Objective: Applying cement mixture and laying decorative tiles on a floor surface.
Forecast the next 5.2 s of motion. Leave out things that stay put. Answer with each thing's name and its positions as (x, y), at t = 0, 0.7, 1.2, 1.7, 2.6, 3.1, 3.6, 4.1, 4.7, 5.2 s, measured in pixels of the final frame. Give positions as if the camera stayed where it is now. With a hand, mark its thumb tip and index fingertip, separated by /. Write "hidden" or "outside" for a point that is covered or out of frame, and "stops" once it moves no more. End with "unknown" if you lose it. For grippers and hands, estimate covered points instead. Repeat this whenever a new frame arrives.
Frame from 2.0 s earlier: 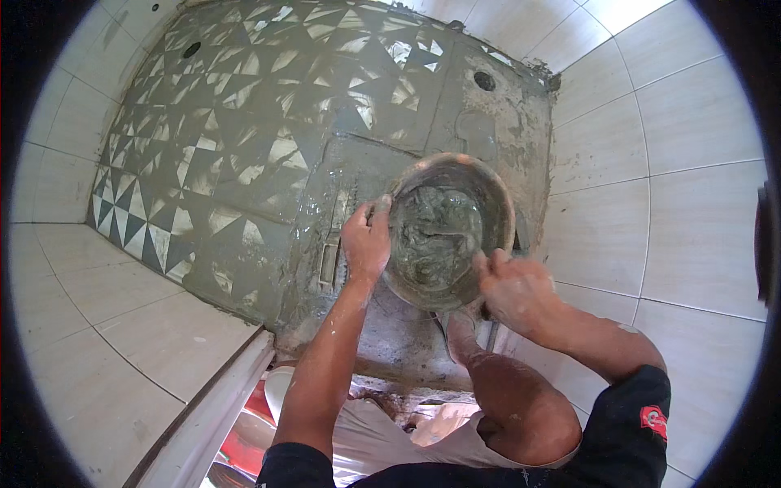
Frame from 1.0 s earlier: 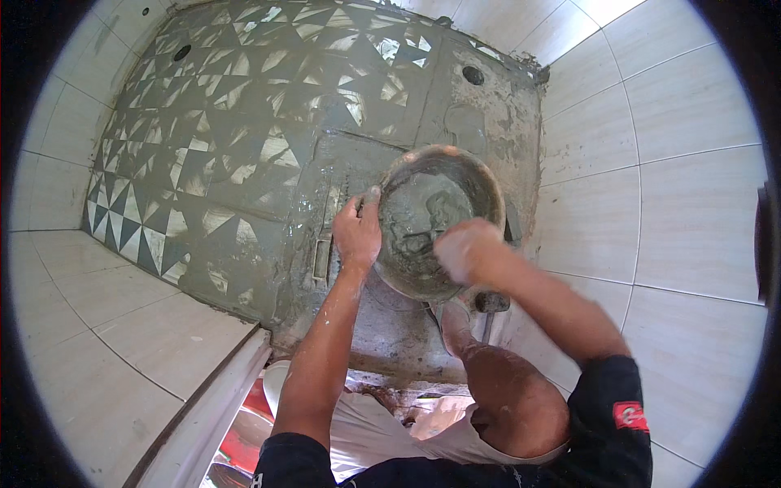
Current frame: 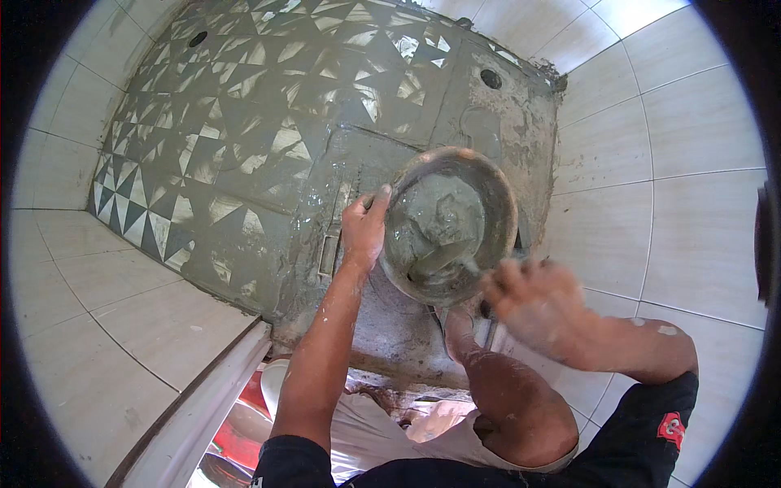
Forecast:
wooden-handled pointed trowel: (470, 265) (495, 222) (465, 234) (465, 247) (444, 249) (453, 251) (451, 237) (467, 229) (450, 238) (448, 232)
right hand: (508, 306)/(504, 285) (532, 242)/(534, 230) (479, 272)/(487, 263) (498, 279)/(493, 260) (477, 268)/(480, 266) (489, 263)/(491, 256) (488, 260)/(496, 256) (515, 260)/(516, 251) (478, 275)/(484, 264) (472, 267)/(478, 261)

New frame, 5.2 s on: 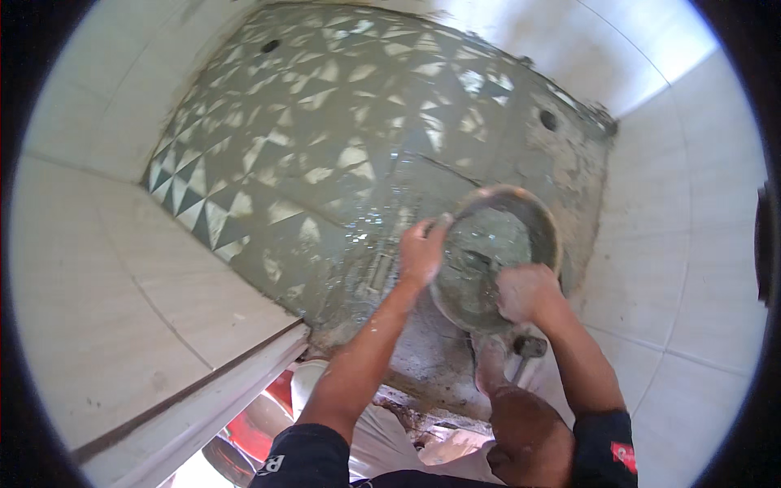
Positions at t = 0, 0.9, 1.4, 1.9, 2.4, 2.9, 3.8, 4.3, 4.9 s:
cement-coated mixing bucket: (494, 256) (498, 259) (491, 259) (494, 259) (505, 264) (508, 267) (494, 263) (456, 267) (426, 284)
wooden-handled pointed trowel: (491, 266) (490, 283) (521, 245) (534, 234) (499, 305) (497, 300) (514, 295) (581, 257) (535, 206)
left hand: (449, 218)/(443, 224) (445, 219)/(443, 223) (439, 217)/(438, 223) (444, 220)/(441, 223) (462, 231)/(458, 230) (465, 235)/(462, 233) (431, 228)/(436, 238) (388, 261)/(392, 263) (362, 285)/(360, 288)
right hand: (509, 301)/(515, 296) (509, 314)/(509, 312) (547, 268)/(543, 255) (548, 275)/(555, 268) (502, 332)/(505, 332) (498, 339)/(496, 321) (521, 353)/(518, 314) (581, 301)/(578, 277) (523, 238)/(533, 230)

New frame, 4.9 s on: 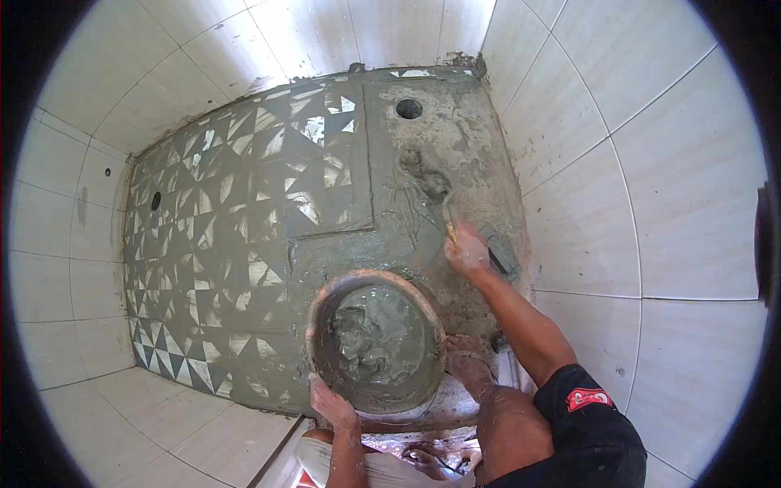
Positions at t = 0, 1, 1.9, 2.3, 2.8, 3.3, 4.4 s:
cement-coated mixing bucket: (376, 343) (372, 340) (371, 340) (368, 341) (369, 340) (377, 337) (398, 328)
wooden-handled pointed trowel: (443, 205) (430, 198) (450, 215) (448, 211) (453, 204) (456, 211) (462, 281)
left hand: (319, 376)/(326, 374) (321, 376)/(318, 374) (316, 375)/(322, 374) (316, 379)/(313, 370) (308, 376)/(319, 367) (325, 375)/(320, 367) (333, 344)/(342, 344)
right hand: (448, 243)/(455, 227) (447, 243)/(442, 214) (465, 256)/(465, 234) (458, 250)/(460, 227) (464, 245)/(467, 225) (464, 242)/(466, 222) (521, 318)/(502, 280)

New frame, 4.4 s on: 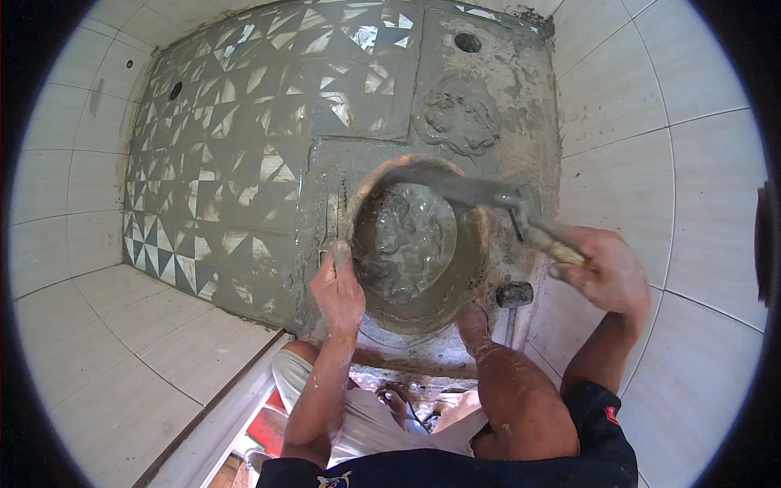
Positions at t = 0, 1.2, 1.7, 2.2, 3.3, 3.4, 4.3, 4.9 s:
cement-coated mixing bucket: (417, 245) (427, 240) (418, 242) (404, 239) (391, 248) (391, 247) (390, 246) (385, 248)
wooden-handled pointed trowel: (506, 207) (419, 296) (443, 295) (453, 282) (491, 135) (492, 132) (521, 130) (524, 131)
left hand: (343, 246)/(351, 250) (365, 248)/(369, 233) (341, 250)/(356, 247) (321, 245)/(337, 244) (308, 256)/(322, 255) (308, 256)/(322, 255) (306, 255)/(323, 256) (305, 259)/(318, 262)
right hand: (557, 264)/(547, 219) (435, 339)/(431, 313) (476, 335)/(458, 313) (499, 326)/(478, 294) (496, 178)/(503, 163) (498, 177)/(504, 163) (520, 171)/(526, 159) (526, 177)/(533, 170)

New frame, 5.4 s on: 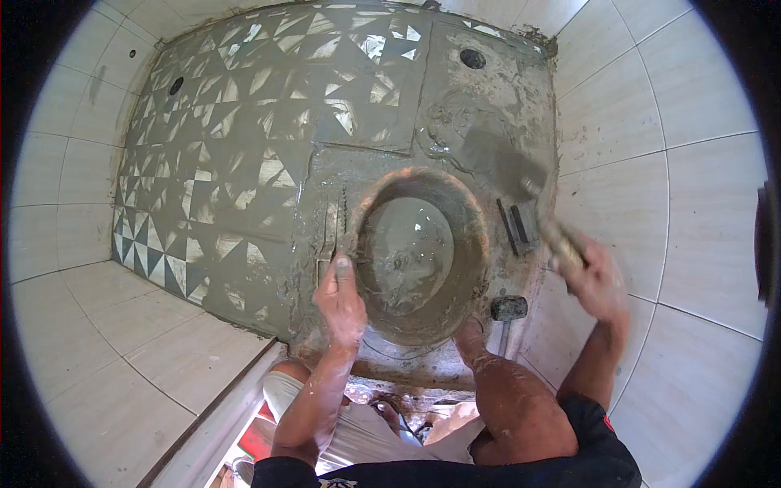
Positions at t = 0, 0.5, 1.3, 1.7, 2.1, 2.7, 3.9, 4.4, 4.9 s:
cement-coated mixing bucket: (419, 256) (433, 256) (436, 244) (413, 246) (409, 243) (401, 249) (399, 250) (379, 268) (369, 268)
wooden-handled pointed trowel: (532, 199) (458, 257) (443, 291) (467, 278) (505, 205) (501, 159) (529, 160) (536, 167) (458, 271)
left hand: (343, 260)/(350, 256) (393, 258)/(381, 240) (388, 247)/(383, 234) (341, 242)/(347, 235) (330, 239)/(344, 235) (318, 245)/(332, 241) (323, 255)/(323, 254) (330, 241)/(336, 241) (347, 320)/(350, 323)
right hand: (557, 255)/(558, 228) (483, 295)/(478, 263) (466, 336)/(453, 303) (495, 335)/(484, 297) (524, 262)/(515, 234) (502, 201)/(510, 191) (531, 203)/(539, 196) (548, 200)/(554, 179) (523, 309)/(512, 272)

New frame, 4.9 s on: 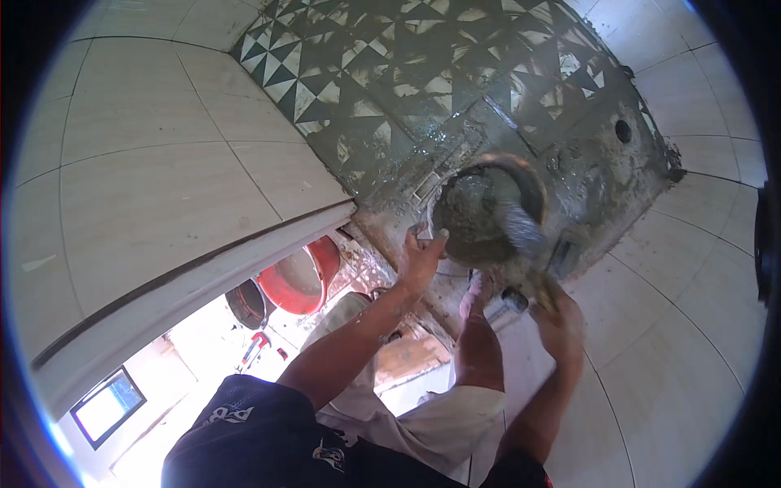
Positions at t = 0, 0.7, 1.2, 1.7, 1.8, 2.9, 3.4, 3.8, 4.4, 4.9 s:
cement-coated mixing bucket: (486, 211) (423, 293) (293, 367) (269, 383) (279, 375) (284, 348) (284, 348) (284, 348) (284, 348) hidden
wooden-handled pointed trowel: (527, 253) (457, 369) (266, 431) (247, 416) (260, 402) (259, 390) hidden hidden hidden hidden
left hand: (446, 228)/(438, 229) (399, 327)/(415, 335) (243, 400)/(270, 402) (233, 404)/(249, 409) (248, 387)/(261, 394) (252, 363)/(260, 364) (364, 352)/(366, 318) (490, 388)/(465, 347) (570, 331)/(564, 301) (612, 293)/(619, 273)
right hand: (540, 301)/(550, 278) (582, 388)/(593, 367) (514, 362)/(520, 336) (559, 390)/(578, 342) (577, 407)/(600, 344) (479, 481)/(503, 437) (622, 414)/(616, 405) (605, 403)/(596, 399) (546, 320)/(544, 316) (563, 265)/(562, 262)

